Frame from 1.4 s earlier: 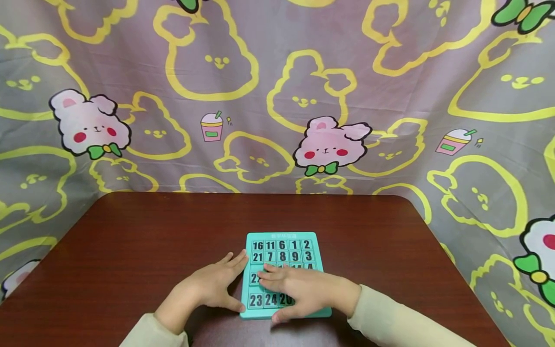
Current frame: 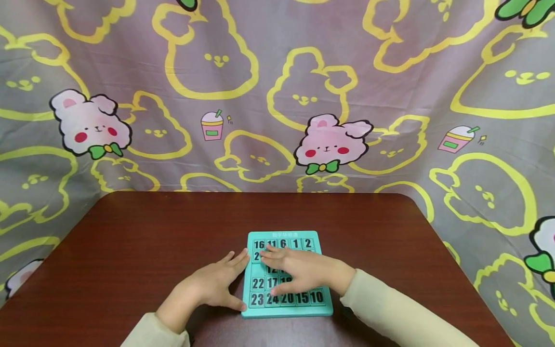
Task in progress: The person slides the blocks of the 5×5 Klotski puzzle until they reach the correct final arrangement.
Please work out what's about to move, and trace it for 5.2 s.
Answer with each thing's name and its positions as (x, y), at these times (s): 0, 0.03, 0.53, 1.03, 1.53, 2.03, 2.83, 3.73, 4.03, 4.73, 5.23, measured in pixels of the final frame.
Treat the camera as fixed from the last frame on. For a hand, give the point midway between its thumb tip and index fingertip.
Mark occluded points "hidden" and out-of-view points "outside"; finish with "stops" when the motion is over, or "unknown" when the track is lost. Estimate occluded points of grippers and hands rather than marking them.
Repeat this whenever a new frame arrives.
number 21 tile: (258, 257) (258, 257) (258, 257) (258, 267) stops
number 16 tile: (259, 245) (259, 245) (259, 245) (259, 245) (259, 245) (259, 245) (258, 246) (258, 257) stops
number 11 tile: (271, 243) (271, 243) (271, 243) (271, 243) (271, 243) (271, 243) (271, 243) (271, 243) (271, 243) (268, 245) (259, 245)

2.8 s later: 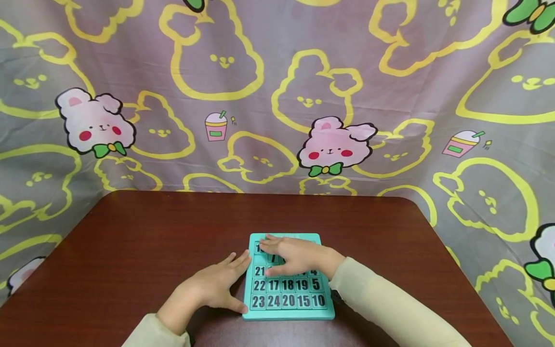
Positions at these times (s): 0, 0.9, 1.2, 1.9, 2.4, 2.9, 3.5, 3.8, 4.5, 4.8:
number 11 tile: (274, 246) (274, 246) (274, 246) (270, 247) (261, 247) stops
number 6 tile: (286, 246) (286, 246) (286, 246) (286, 246) (286, 246) (286, 246) (286, 246) (285, 246) (273, 246) (273, 246)
right hand: (260, 260) (265, 267) (278, 258) (272, 260) (263, 261) (284, 252) (293, 254) (287, 256) (273, 259) (278, 255)

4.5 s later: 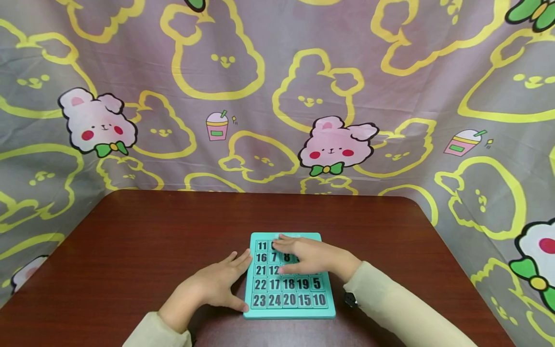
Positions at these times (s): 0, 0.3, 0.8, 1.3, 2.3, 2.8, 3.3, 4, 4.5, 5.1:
number 1 tile: (299, 246) (299, 246) (299, 246) (297, 246) (286, 245) stops
number 2 tile: (310, 244) (310, 244) (310, 244) (310, 244) (310, 244) (310, 244) (310, 244) (298, 245) stops
right hand: (274, 259) (279, 255) (302, 257) (296, 261) (303, 257) (323, 261) (319, 263) (306, 264) (317, 272) (319, 277)

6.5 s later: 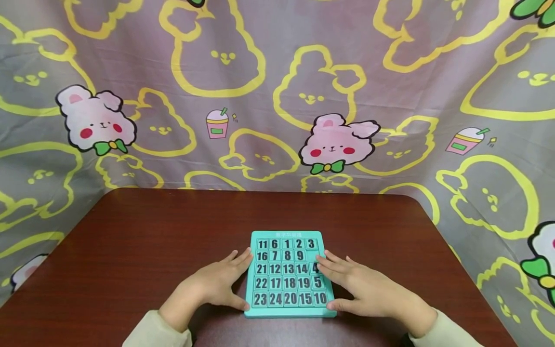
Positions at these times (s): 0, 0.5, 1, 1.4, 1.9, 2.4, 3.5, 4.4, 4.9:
number 4 tile: (315, 268) (315, 268) (314, 260) (313, 255) stops
number 5 tile: (317, 282) (317, 282) (317, 282) (317, 282) (317, 282) (317, 282) (315, 268) stops
right hand: (321, 285) (319, 293) (316, 284) (315, 279) (322, 294) (321, 308) (320, 291) (322, 322) (323, 315)

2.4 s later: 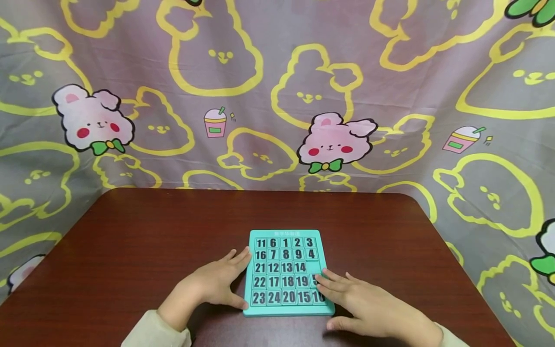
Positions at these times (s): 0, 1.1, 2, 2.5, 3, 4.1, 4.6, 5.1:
number 5 tile: (316, 280) (314, 266) stops
number 10 tile: (318, 297) (318, 297) (318, 295) (318, 290) (317, 280) stops
number 15 tile: (304, 297) (304, 297) (304, 297) (304, 297) (304, 297) (304, 296) (318, 295) hidden
right hand: (319, 306) (319, 289) (321, 320) (321, 314) (320, 300) (305, 319) (317, 318) (303, 316)

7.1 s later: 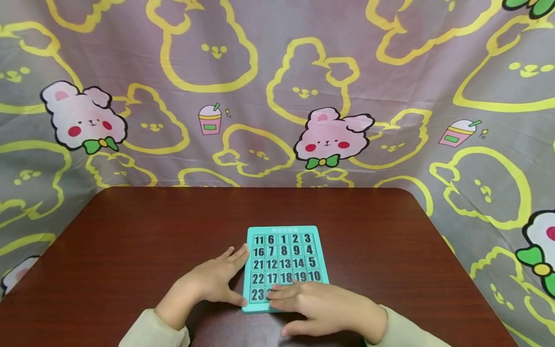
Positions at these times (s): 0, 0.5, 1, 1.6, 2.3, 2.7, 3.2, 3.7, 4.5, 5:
number 23 tile: (258, 294) (258, 294) (258, 294) (257, 295) (265, 295) (272, 295) (272, 294) (272, 294) (272, 294) hidden
number 22 tile: (258, 279) (258, 279) (258, 279) (258, 279) (258, 279) (258, 279) (258, 279) (258, 280) (257, 284) (257, 295)
number 24 tile: (271, 294) (281, 294) (286, 293) hidden hidden hidden (286, 295) (286, 295) (286, 295) hidden
right hand: (274, 319) (280, 321) (285, 319) (264, 317) (268, 319) (276, 319) (267, 299) (258, 290) (258, 301) (258, 313)

